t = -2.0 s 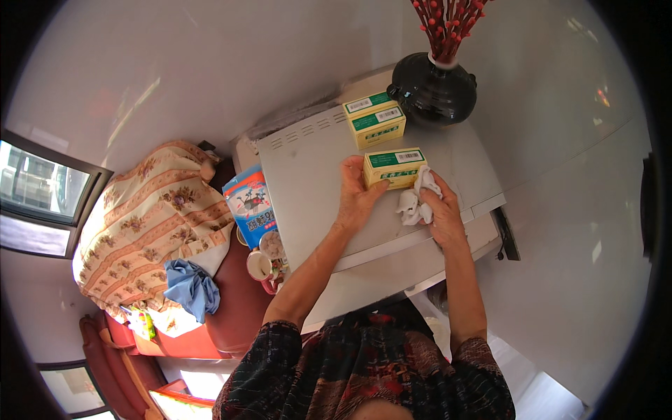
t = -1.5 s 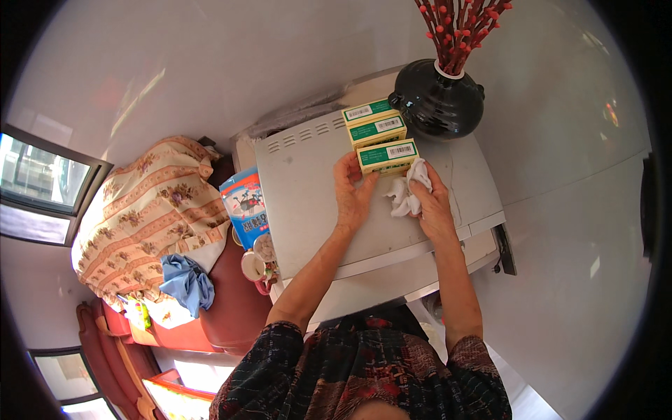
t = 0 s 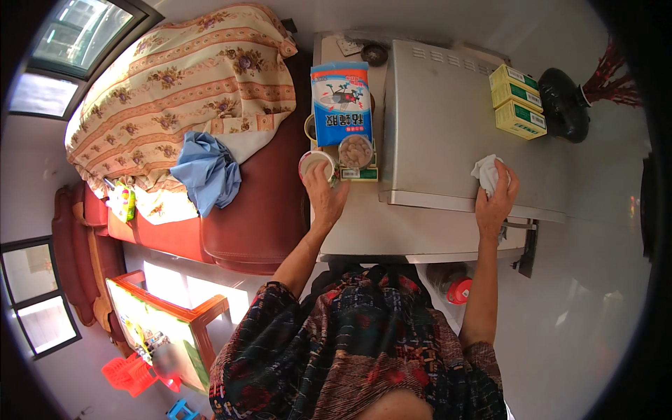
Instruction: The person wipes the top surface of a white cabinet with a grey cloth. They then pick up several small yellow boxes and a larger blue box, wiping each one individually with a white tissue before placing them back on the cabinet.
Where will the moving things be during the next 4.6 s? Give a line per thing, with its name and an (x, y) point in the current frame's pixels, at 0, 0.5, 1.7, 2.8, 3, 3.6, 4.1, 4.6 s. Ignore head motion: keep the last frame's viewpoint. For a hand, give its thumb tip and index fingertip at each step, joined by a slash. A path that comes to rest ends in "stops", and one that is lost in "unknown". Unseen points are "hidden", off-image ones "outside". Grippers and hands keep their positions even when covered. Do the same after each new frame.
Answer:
blue and orange printed packet: (341, 103) (341, 103) (341, 103) (341, 103) (341, 103) (341, 103) (341, 105) (346, 116)
small clear round container: (355, 151) (355, 150) (355, 211) (360, 214) hidden hidden hidden hidden
small clear round container: hidden hidden (360, 153) (357, 170) (355, 208) stops
left hand: (345, 181)/(327, 161) (366, 162)/(341, 138) (364, 227)/(347, 200) (369, 182)/(345, 159) (364, 218)/(344, 192) (350, 168)/(322, 146) (334, 124)/(315, 116) (331, 136)/(328, 119)

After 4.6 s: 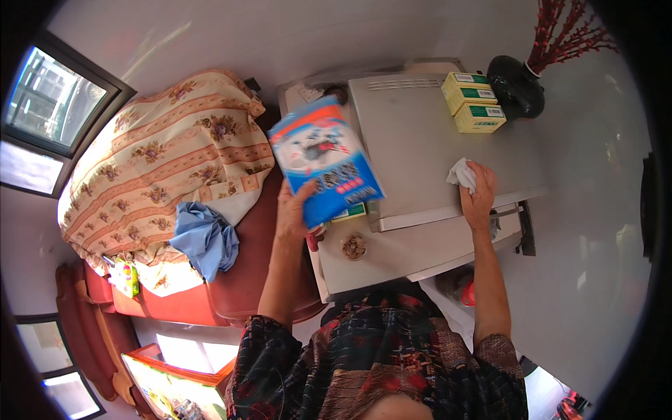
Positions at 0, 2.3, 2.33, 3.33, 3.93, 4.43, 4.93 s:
white tissue: (461, 174) (386, 148) (385, 145) (421, 211) (445, 204) (373, 165) (418, 180)
blue and orange printed packet: (324, 163) (409, 192) (409, 192) (403, 183) stops
left hand: (315, 184)/(309, 168) (377, 184)/(383, 183) (376, 184)/(383, 182) (384, 186)/(386, 178) (382, 185)/(389, 177) (376, 184)/(382, 180) (379, 186)/(382, 176)
right hand: (467, 184)/(469, 164) (391, 161)/(384, 143) (388, 165)/(381, 146) (412, 234)/(418, 214) (445, 221)/(444, 200) (375, 172)/(368, 154) (419, 179)/(430, 157)

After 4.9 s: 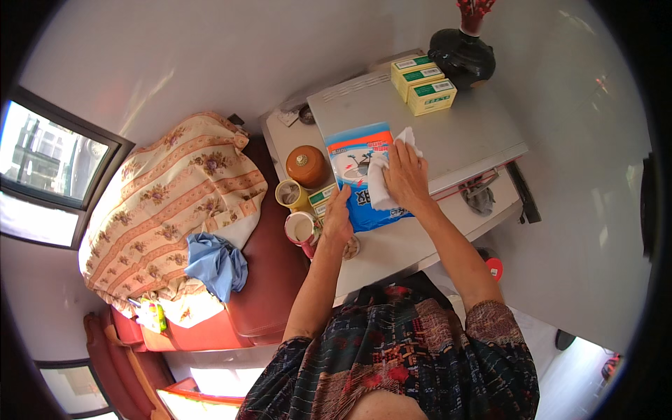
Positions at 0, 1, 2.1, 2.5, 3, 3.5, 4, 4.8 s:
white tissue: (386, 171) (387, 242) (298, 258) (295, 268) (301, 276) (331, 263) (308, 272) (435, 224)
blue and orange printed packet: (368, 177) (368, 228) (298, 279) (306, 270) (301, 263) (274, 252) (288, 226) (388, 173)
left hand: (348, 184)/(352, 176) (332, 208)/(320, 184) (302, 225)/(333, 217) (312, 214)/(347, 212) (304, 208)/(324, 209) (271, 201)/(285, 199) (286, 189)/(302, 188) (348, 135)/(360, 144)
right hand: (387, 170)/(392, 147) (392, 238)/(387, 213) (310, 281)/(289, 262) (312, 291)/(293, 281) (319, 290)/(303, 279) (346, 279)/(333, 260) (314, 270)/(313, 241) (432, 226)/(436, 202)

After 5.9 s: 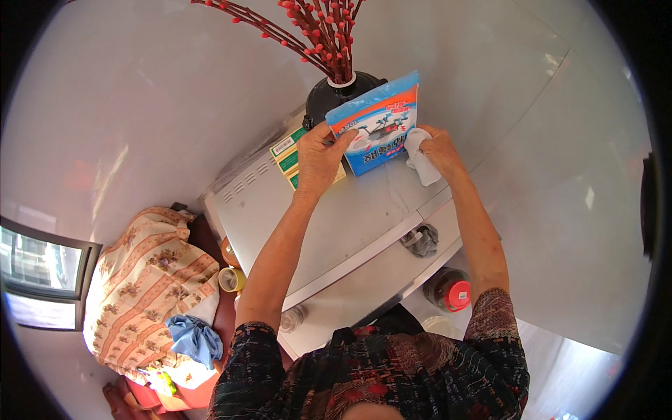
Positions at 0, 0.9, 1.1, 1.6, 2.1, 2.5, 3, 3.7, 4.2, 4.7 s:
white tissue: (421, 155) (433, 185) (432, 191) (391, 210) (329, 255) stops
small yellow and green box: hidden hidden hidden hidden (274, 291) (274, 291) (274, 291) (271, 288) (249, 293) (243, 275)
small yellow and green box: (258, 289) (258, 289) (258, 289) (258, 289) (258, 289) (258, 289) (258, 289) (259, 279) (234, 285) (227, 261)
small yellow and green box: (256, 277) (256, 277) (256, 277) (256, 277) (256, 277) (256, 277) (256, 277) (255, 269) (228, 273) (219, 242)
left hand: (355, 134)/(352, 126) (348, 133)/(336, 123) (348, 133)/(331, 120) (226, 237)/(221, 236) (271, 309)/(265, 304) (289, 295)/(267, 263) (290, 298)/(274, 260) (277, 294)/(267, 261) (253, 300)/(232, 264) (244, 281)/(227, 231)
right hand: (421, 146)/(411, 132) (441, 184)/(436, 162) (440, 191)/(434, 169) (398, 221)/(382, 203) (330, 280)/(318, 262) (327, 282)/(315, 265) stops

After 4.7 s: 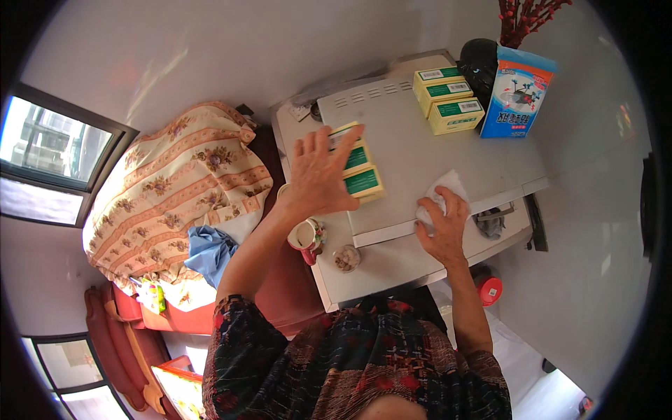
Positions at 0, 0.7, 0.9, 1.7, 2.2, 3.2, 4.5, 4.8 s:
white tissue: (441, 199) (449, 189) (417, 170) (404, 200) (376, 234) (334, 259) (375, 279) (371, 277)
small yellow and green box: (357, 186) (377, 190) (377, 190) (380, 221) (371, 262) (355, 245) (342, 269) (349, 282)
small yellow and green box: (350, 162) (371, 169) stops
small yellow and green box: (342, 139) (364, 145) stops
left hand: (348, 195)/(358, 129) (360, 212)/(320, 177) (365, 212)/(342, 189) (393, 233)/(378, 206) (378, 264)/(367, 240) (304, 256)/(338, 234) (306, 247)/(337, 237) (311, 252)/(338, 245)
right hand: (422, 225)/(423, 204) (444, 205)/(447, 185) (421, 187)/(427, 165) (398, 226)/(402, 205) (374, 251)/(372, 234) (336, 292)/(329, 275) (375, 292)/(380, 283) (371, 282)/(374, 259)

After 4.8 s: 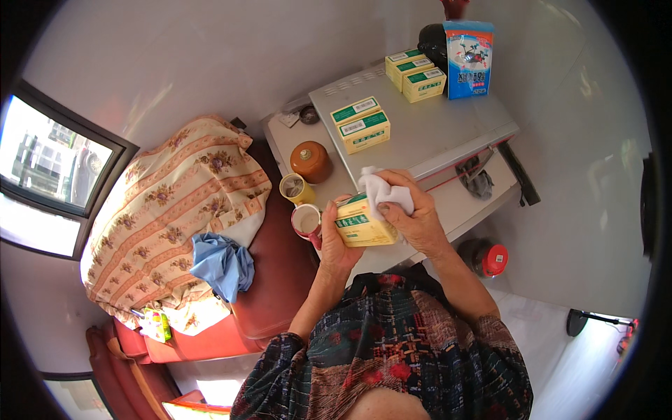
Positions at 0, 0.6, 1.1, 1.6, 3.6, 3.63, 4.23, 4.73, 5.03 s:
white tissue: (384, 196) (392, 209) (395, 215) (410, 198) (390, 204) (391, 201) (398, 204) (383, 205) (375, 207)
small yellow and green box: (364, 220) (369, 229) (358, 221) (363, 226) (384, 234) (385, 234) (383, 233) (361, 226) (356, 218)
left hand: (324, 203)/(347, 196) (333, 210)/(350, 201) (323, 206)/(341, 199) (339, 217)/(344, 205) (377, 228)/(376, 206) (378, 229)/(376, 205) (386, 234)/(372, 202) (353, 227)/(370, 208) (344, 217)/(361, 201)
right hand: (385, 202)/(384, 177) (388, 218)/(388, 187) (397, 218)/(390, 188) (411, 198)/(400, 187) (381, 213)/(383, 178) (382, 209)/(384, 177) (388, 204)/(383, 186) (378, 212)/(383, 178) (373, 221)/(371, 188)

